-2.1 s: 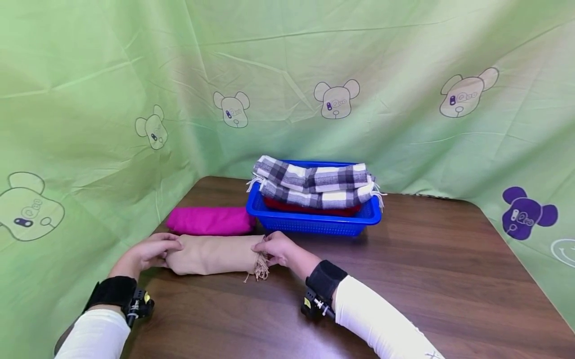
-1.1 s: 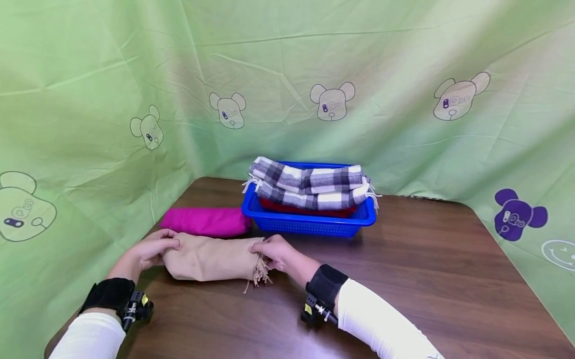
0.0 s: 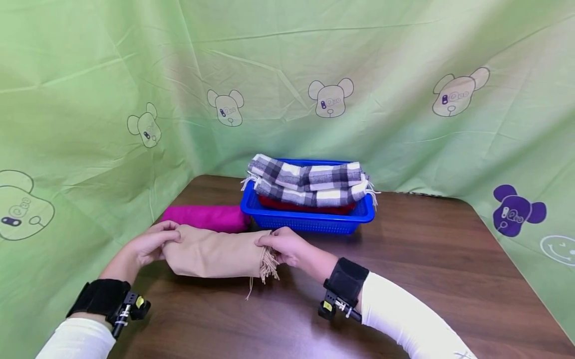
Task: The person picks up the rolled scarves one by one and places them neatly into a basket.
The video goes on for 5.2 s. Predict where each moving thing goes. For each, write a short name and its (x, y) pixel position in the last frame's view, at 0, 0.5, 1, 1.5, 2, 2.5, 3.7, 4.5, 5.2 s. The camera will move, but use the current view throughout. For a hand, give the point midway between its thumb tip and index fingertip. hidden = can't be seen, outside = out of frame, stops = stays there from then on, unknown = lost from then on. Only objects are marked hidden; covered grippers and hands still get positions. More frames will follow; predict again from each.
beige rolled scarf: (217, 253) (226, 252) (244, 251) (264, 250) (284, 251) (295, 250) (311, 209) (309, 186) (307, 204)
left hand: (177, 237) (183, 234) (201, 232) (217, 231) (236, 230) (247, 230) (261, 189) (264, 172) (257, 180)
right hand: (256, 249) (268, 245) (289, 245) (307, 244) (329, 246) (343, 245) (361, 196) (352, 171) (354, 187)

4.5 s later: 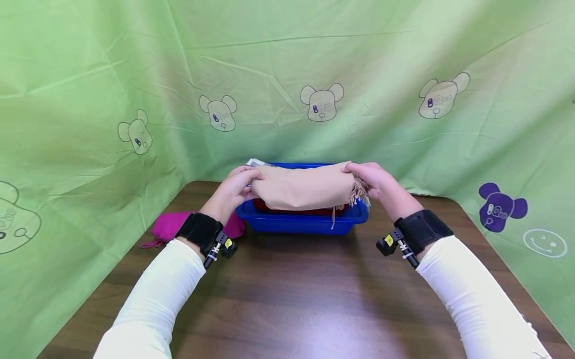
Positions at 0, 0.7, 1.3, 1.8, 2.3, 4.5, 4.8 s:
beige rolled scarf: (305, 187) (302, 206) stops
left hand: (260, 175) (253, 184) (251, 187) (244, 189) (227, 198) (147, 231) (151, 224)
right hand: (346, 172) (348, 188) (341, 192) (332, 195) (320, 201) (243, 242) (240, 237)

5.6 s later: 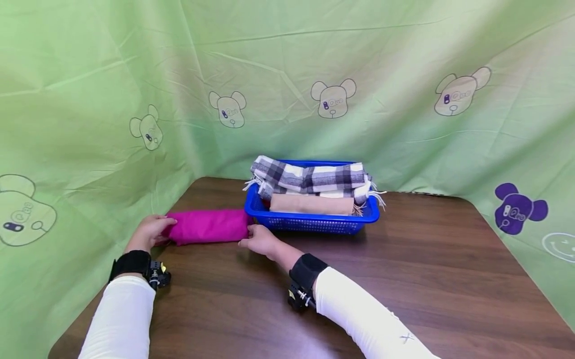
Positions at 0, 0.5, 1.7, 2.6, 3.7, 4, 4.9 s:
magenta rolled scarf: (208, 226) (207, 238) (207, 243) (214, 257) (230, 259) (239, 258) (277, 258)
left hand: (168, 222) (164, 235) (174, 236) (179, 249) (190, 249) (198, 247) (233, 245)
right hand: (239, 239) (241, 252) (247, 236) (251, 249) (269, 248) (279, 246) (317, 249)

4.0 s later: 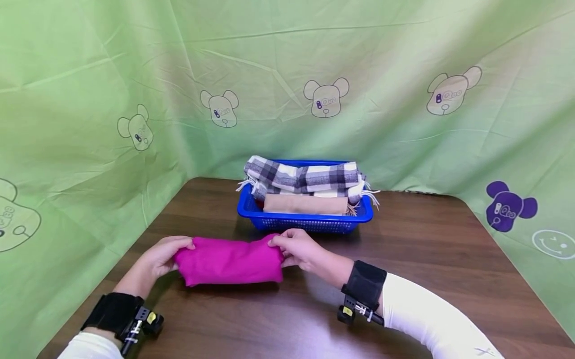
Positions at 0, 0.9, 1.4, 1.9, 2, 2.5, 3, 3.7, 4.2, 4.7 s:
magenta rolled scarf: (230, 261) (268, 261) (283, 265) (291, 260) (292, 258) (299, 241) (300, 214) (306, 179) (307, 173) hidden
left hand: (190, 250) (226, 247) (240, 250) (247, 245) (248, 243) (253, 225) (253, 196) (261, 161) (265, 156) unknown
right hand: (273, 247) (311, 249) (327, 249) (339, 242) (340, 240) (347, 220) (350, 192) (352, 158) (351, 155) unknown

